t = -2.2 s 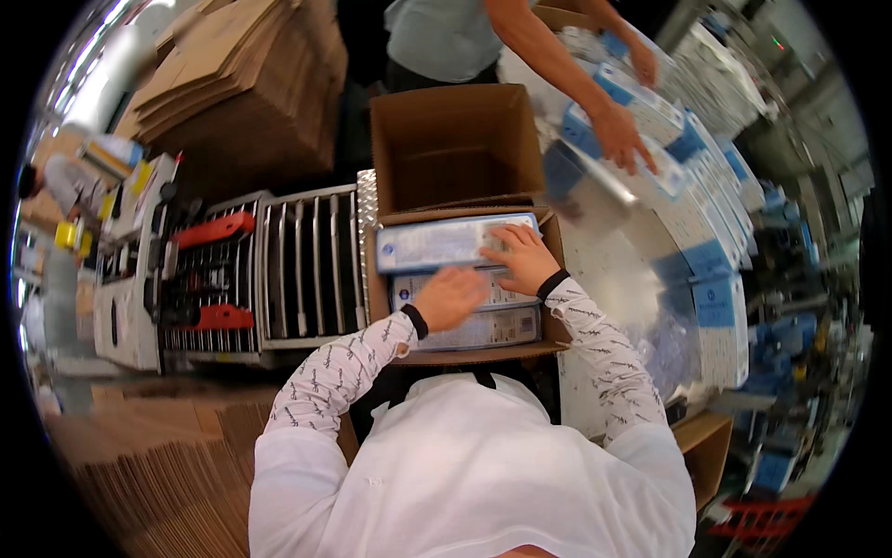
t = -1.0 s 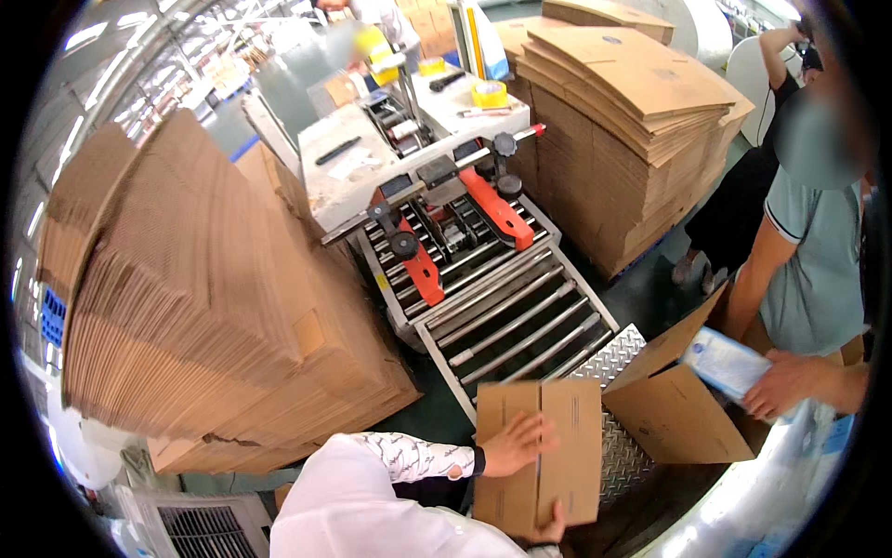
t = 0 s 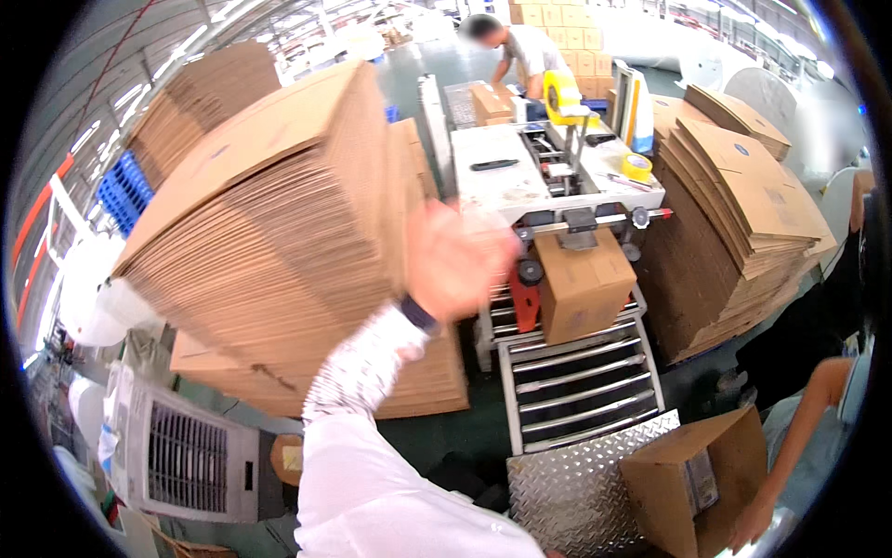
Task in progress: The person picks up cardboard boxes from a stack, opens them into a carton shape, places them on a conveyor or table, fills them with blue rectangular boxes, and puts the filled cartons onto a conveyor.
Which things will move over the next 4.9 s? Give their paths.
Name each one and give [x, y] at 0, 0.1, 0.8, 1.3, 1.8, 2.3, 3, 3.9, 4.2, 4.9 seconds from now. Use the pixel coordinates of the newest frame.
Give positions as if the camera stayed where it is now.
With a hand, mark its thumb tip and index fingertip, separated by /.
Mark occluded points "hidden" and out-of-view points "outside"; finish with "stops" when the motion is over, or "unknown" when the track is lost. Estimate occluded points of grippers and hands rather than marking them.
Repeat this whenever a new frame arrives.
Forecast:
brown cardboard carton: hidden hidden [563, 271] [579, 515] [583, 543] outside [555, 446] [566, 548] stops
left hand: [503, 249]/[495, 238] [335, 128]/[337, 94] [641, 538]/[650, 526] [659, 438]/[663, 377] [546, 526]/[603, 512] outside [557, 339]/[558, 363] unknown
right hand: [546, 553]/[550, 547] [578, 537]/[579, 532] [575, 477]/[615, 460] outside/[581, 555] outside outside [570, 540]/[570, 543] unknown

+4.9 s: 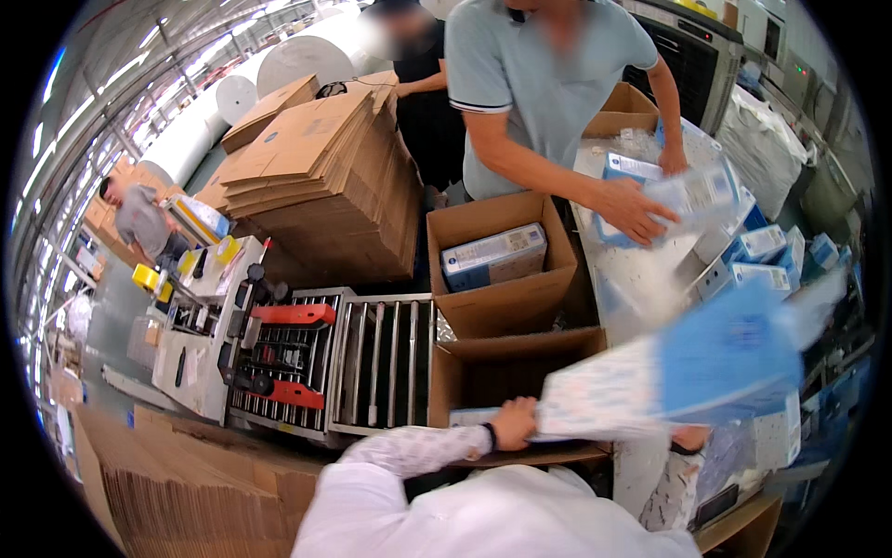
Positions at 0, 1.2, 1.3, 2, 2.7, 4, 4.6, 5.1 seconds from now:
blue and white box: [477, 417] [625, 425] [625, 425] hidden hidden hidden hidden hidden
blue and white box: [676, 370] [541, 409] stops
blue and white box: hidden [732, 289] [735, 290] [590, 418] [543, 444] [563, 441] stops
blue and white box: hidden [765, 290] [762, 297] [691, 350] [674, 339] [534, 383] [542, 382] [542, 382]
small clear plastic bag: hidden hidden hidden hidden hidden hidden [699, 494] [717, 489]
left hand: [541, 436]/[560, 404] [694, 317]/[721, 289] [695, 316]/[722, 288] [541, 447]/[562, 402] [561, 443]/[551, 426] [493, 406]/[521, 377] [483, 405]/[491, 379] [597, 409]/[599, 400]
right hand: [655, 432]/[667, 390] [753, 317]/[758, 309] [747, 325]/[754, 315] [688, 367]/[709, 335] [707, 344]/[705, 327] [550, 403]/[550, 398] [687, 501]/[702, 491] [721, 487]/[722, 486]

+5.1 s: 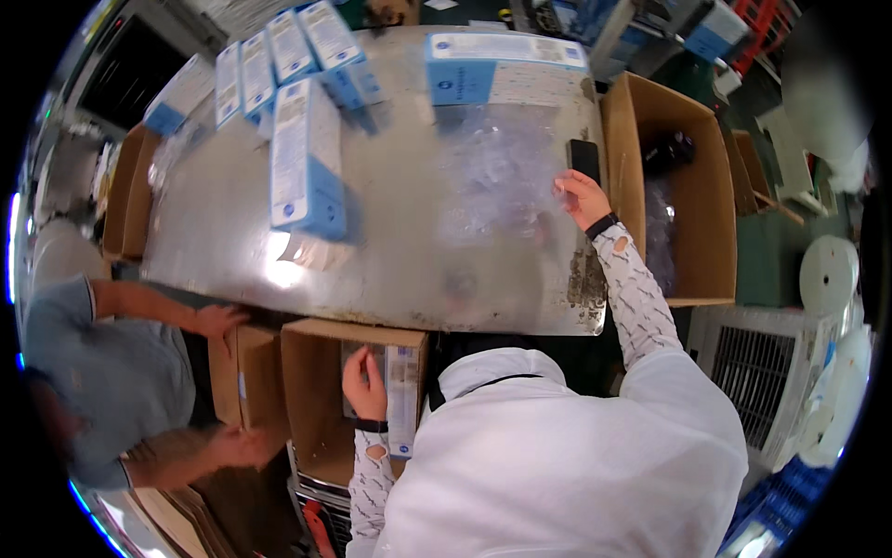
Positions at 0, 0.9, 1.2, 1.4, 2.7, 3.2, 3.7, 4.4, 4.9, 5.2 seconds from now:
brown cardboard carton: [353, 400] [353, 400] [353, 400] [353, 400] [353, 400] [353, 400] [353, 400] [352, 402] [383, 405] [343, 485]
blue and white box: [307, 156] [307, 156] [307, 156] [307, 156] [310, 153] [223, 186] [304, 317] [371, 393] hidden hidden
blue and white box: [339, 53] [339, 53] [339, 53] [339, 53] [358, 70] [365, 193] [303, 447] [334, 390] hidden hidden
small clear plastic bag: [556, 191] [505, 169] [487, 197] [417, 260] hidden hidden hidden hidden hidden hidden
left hand: [377, 354]/[370, 342] [481, 171]/[477, 172] [459, 192]/[458, 191] [396, 250]/[398, 246] [326, 172]/[294, 143] [216, 259]/[156, 220] [410, 393]/[366, 372] [415, 430]/[372, 398] [388, 433]/[363, 445] [322, 497]/[313, 507]
right hand: [557, 184]/[556, 183] [540, 186]/[546, 184] [505, 186]/[500, 182] [420, 246]/[420, 242] [373, 106]/[368, 87] [405, 196]/[344, 200] [373, 412]/[311, 429] [349, 372]/[346, 348] [389, 332]/[390, 326] [342, 438]/[349, 436]

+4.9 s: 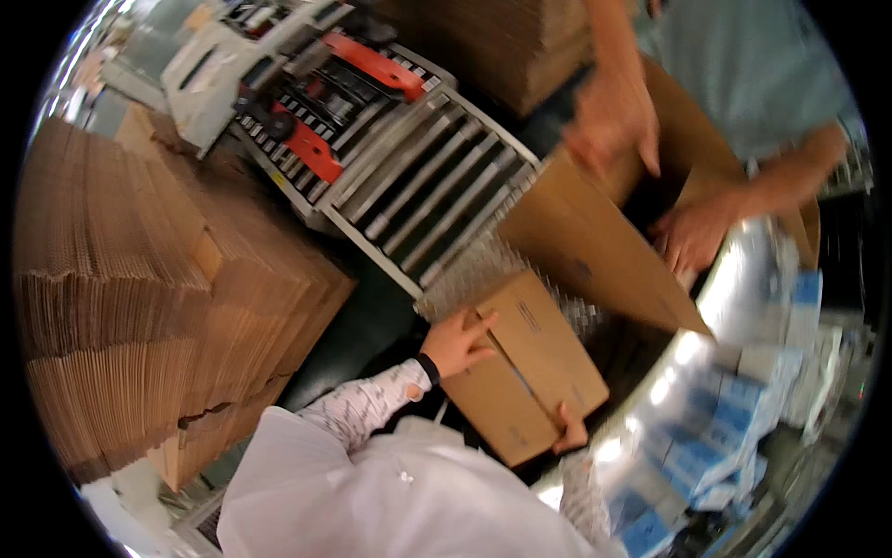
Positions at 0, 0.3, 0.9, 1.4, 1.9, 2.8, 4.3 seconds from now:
brown cardboard carton: [519, 365] [444, 209] [341, 95] [204, 168] [204, 168] hidden hidden
brown cardboard carton: hidden hidden hidden hidden hidden [522, 335] [560, 339]
left hand: [488, 348]/[489, 303] [440, 159]/[432, 128] [365, 86]/[344, 70] unknown
right hand: [566, 406]/[561, 393] [497, 255]/[487, 252] [391, 247]/[401, 219] [492, 341]/[477, 315] [396, 476]/[344, 484] [576, 420]/[600, 388] [478, 368]/[493, 350]

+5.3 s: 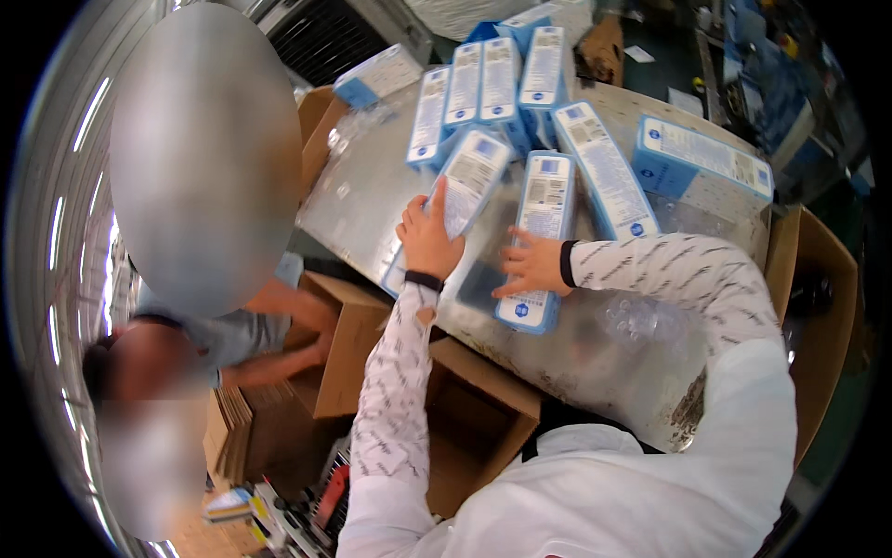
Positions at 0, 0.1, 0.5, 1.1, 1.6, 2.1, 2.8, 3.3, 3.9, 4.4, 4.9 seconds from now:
blue and white box: [452, 205] [411, 238] [386, 449] [445, 437] [489, 425] [489, 425] hidden hidden hidden hidden hidden
blue and white box: [538, 237] [528, 254] [572, 268] [461, 413] [472, 413] stops
blue and white box: hidden hidden hidden [466, 172] [464, 174] [444, 242] [500, 394] [517, 438] [481, 443] [492, 432] [490, 451]
blue and white box: [606, 170] [606, 170] [606, 170] [606, 170] [579, 160] [542, 254] [290, 518] [457, 400] stops
left hand: [454, 236]/[439, 178] [408, 291]/[401, 252] [411, 483]/[387, 458] [490, 406]/[484, 390] [502, 223]/[496, 201] [462, 277]/[440, 217] [508, 409]/[492, 384] [505, 406]/[482, 380] [487, 397]/[485, 389] [475, 419]/[476, 413] [488, 448]/[471, 435]
right hand: [554, 283]/[498, 294] [544, 297]/[482, 306] [614, 253]/[581, 233] [459, 419]/[458, 416] [588, 264]/[582, 236] [555, 311]/[499, 302] [419, 486]/[370, 465] [527, 367]/[520, 360] [593, 324]/[597, 322] [602, 285]/[616, 264] [578, 157]/[582, 149]

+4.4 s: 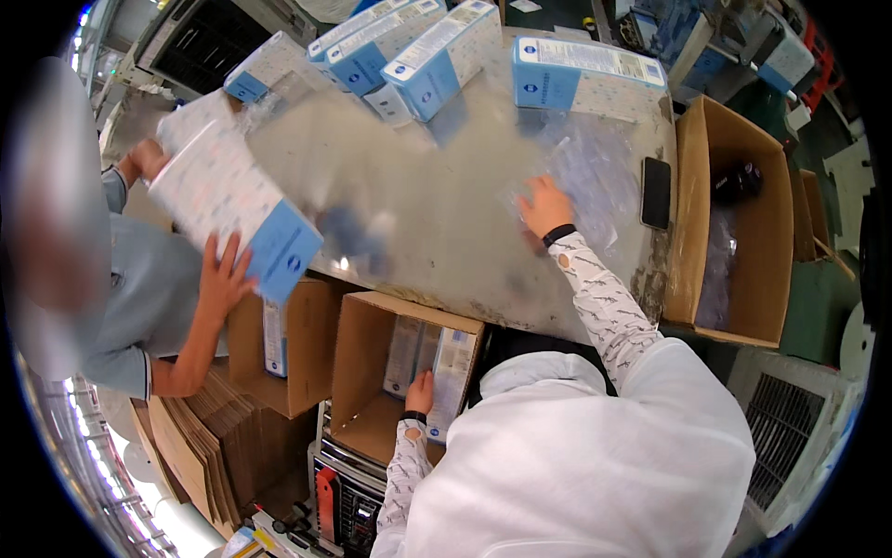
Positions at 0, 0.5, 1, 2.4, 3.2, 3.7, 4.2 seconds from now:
blue and white box: [450, 382] [455, 401] [454, 394] [462, 370] [462, 370] [466, 378] [434, 373]
left hand: [429, 373]/[429, 367] [451, 399]/[432, 391] [449, 391]/[437, 382] [365, 368]/[369, 370] [378, 370]/[384, 372] [485, 387]/[461, 371] [442, 384]/[426, 365]
right hand: [518, 203]/[527, 181] [473, 96]/[476, 88] [488, 249]/[478, 227] [370, 358]/[385, 384] [413, 361]/[414, 363] [410, 353]/[423, 347] [588, 222]/[615, 196]

